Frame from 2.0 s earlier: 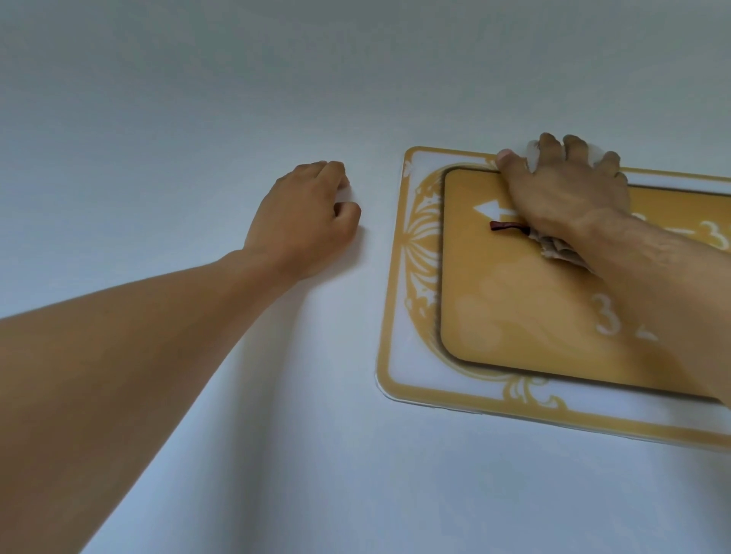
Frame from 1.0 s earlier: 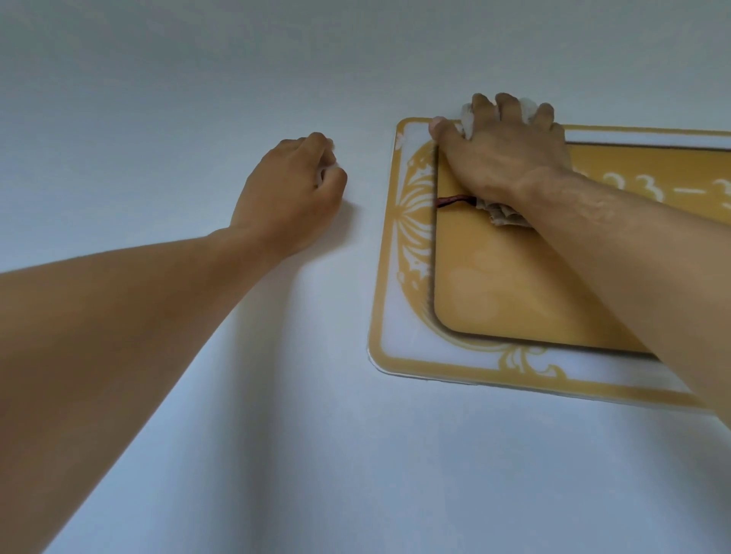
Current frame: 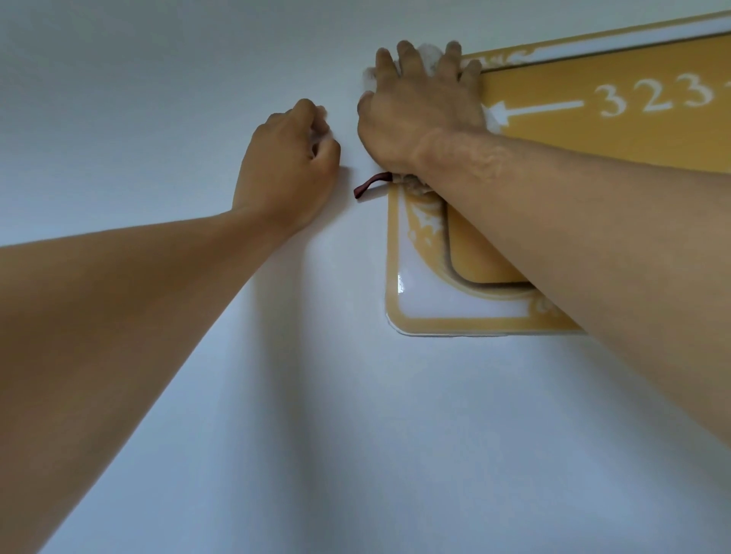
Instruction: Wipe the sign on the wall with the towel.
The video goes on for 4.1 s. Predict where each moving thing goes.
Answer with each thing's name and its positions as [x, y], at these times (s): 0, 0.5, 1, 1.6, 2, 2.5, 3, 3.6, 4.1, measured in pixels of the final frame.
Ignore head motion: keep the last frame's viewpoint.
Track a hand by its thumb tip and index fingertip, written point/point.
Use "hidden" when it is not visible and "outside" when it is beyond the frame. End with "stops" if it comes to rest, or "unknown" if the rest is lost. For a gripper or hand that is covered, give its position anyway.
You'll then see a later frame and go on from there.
beige towel with red tag: [423, 119] [429, 156] [445, 198] [450, 206] [451, 203] [454, 212] [474, 215] [497, 213] [512, 214]
left hand: [315, 142]/[320, 136] [312, 147]/[318, 136] [320, 176]/[316, 140] [321, 180]/[340, 176] [328, 222]/[336, 177] [328, 232]/[326, 188] [328, 234]/[328, 189] [328, 235]/[327, 185] [333, 237]/[329, 192]
right hand: [379, 95]/[392, 44] [365, 141]/[388, 74] [395, 165]/[418, 97] [367, 197]/[386, 132] [366, 197]/[386, 126] [369, 206]/[388, 135] [399, 204]/[405, 134] [429, 197]/[438, 127] [442, 197]/[453, 125]

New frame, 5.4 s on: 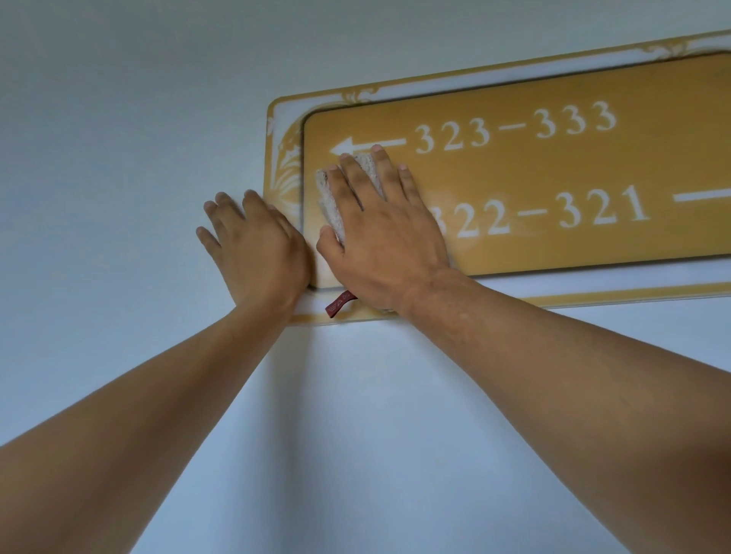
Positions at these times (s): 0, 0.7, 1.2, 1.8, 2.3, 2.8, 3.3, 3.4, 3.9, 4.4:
beige towel with red tag: [382, 231] [392, 234] [405, 235] [425, 232] [441, 231] [464, 231] [492, 226] [496, 226] [518, 219] [527, 218]
left hand: [262, 212]/[250, 204] [305, 221]/[305, 199] [311, 231]/[305, 205] [312, 231]/[309, 211] [348, 228]/[362, 191] [353, 231]/[364, 210] [384, 181]/[367, 163] [393, 181]/[374, 172] [402, 183]/[378, 190] [422, 202]/[390, 206]
right hand: [330, 224]/[338, 164] [341, 227]/[349, 167] [351, 230]/[358, 168] [376, 226]/[384, 165] [393, 221]/[397, 165] [414, 224]/[421, 163] [443, 218]/[447, 157] [447, 217]/[451, 156] [469, 211]/[473, 149] [477, 210]/[480, 148]

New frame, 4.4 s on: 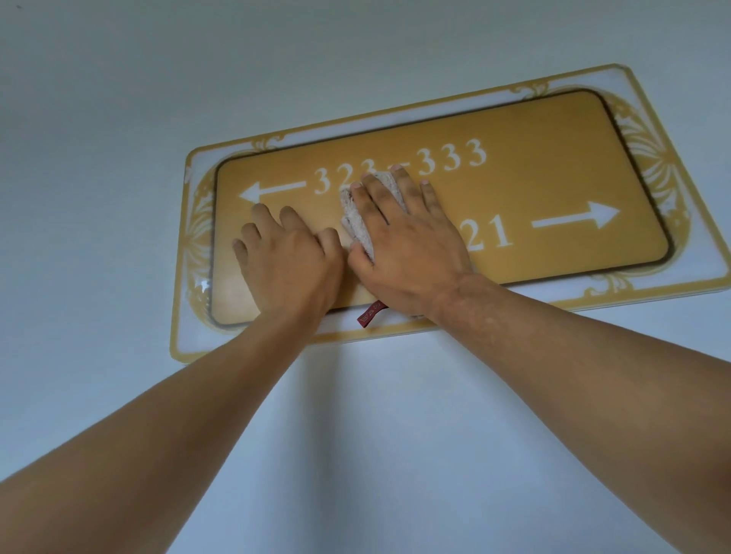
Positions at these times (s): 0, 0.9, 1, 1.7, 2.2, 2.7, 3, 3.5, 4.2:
beige towel with red tag: [405, 243] [463, 233] [463, 233] [468, 231] [485, 224] [515, 223] [532, 218] [566, 213] [579, 213]
left hand: [313, 234]/[291, 237] [369, 240]/[370, 227] [370, 236]/[372, 227] [388, 233]/[375, 230] [402, 231]/[397, 193] [424, 205]/[403, 210] [435, 194]/[407, 202] [451, 211]/[420, 209] [472, 218]/[473, 170]
right hand: [356, 240]/[362, 183] [416, 226]/[419, 172] [417, 225]/[419, 171] [424, 224]/[422, 169] [442, 218]/[442, 162] [473, 217]/[472, 159] [492, 212]/[491, 156] [523, 206]/[524, 149] [536, 204]/[537, 147]

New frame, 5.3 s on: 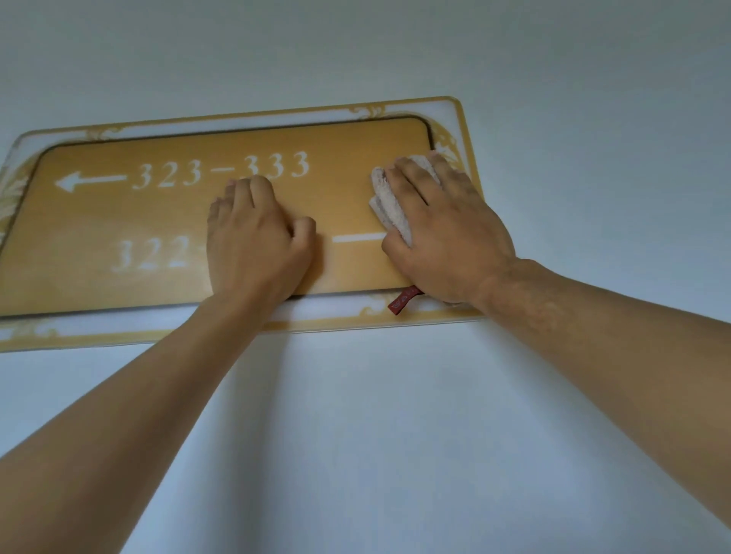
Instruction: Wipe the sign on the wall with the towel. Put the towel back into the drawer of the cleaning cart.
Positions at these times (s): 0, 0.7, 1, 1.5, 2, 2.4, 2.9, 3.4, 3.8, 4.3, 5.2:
beige towel with red tag: [437, 230] [487, 217] [508, 219] [507, 243] [515, 241] [614, 338] [632, 510] outside hidden outside hidden
left hand: [293, 220]/[269, 206] [292, 221]/[269, 198] [291, 229]/[266, 206] [321, 252]/[305, 253] [442, 193]/[485, 202] [531, 209]/[571, 267] [560, 319]/[576, 416] [477, 476]/outside outside outside unknown
right hand: [390, 226]/[394, 165] [446, 216]/[440, 160] [478, 212]/[483, 158] [496, 276]/[480, 200] [469, 193]/[470, 163] [542, 243]/[534, 212] [571, 333]/[562, 323] [568, 439]/[528, 433] outside outside unknown

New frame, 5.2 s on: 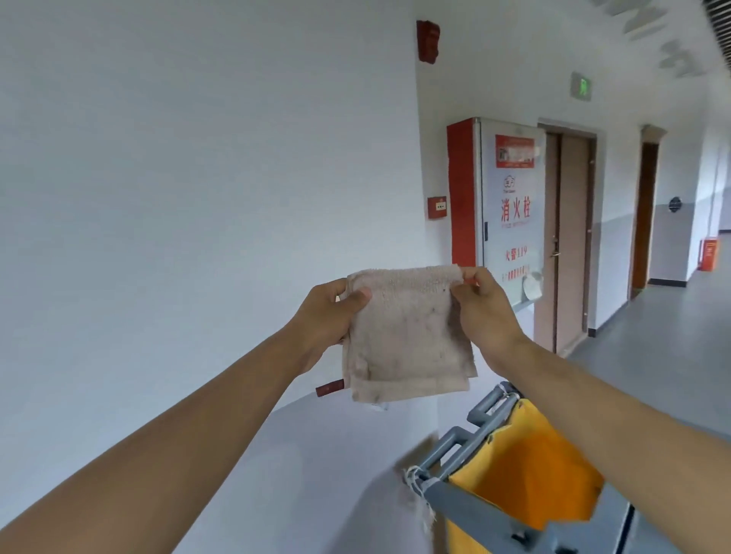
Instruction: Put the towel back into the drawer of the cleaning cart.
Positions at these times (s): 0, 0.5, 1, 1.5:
beige towel with red tag: [408, 332] [580, 347] [730, 445] outside
left hand: [366, 288]/[375, 291] [543, 305]/[550, 306] [686, 388]/[696, 396] outside
right hand: [463, 285]/[449, 278] [647, 314]/[632, 319] outside outside

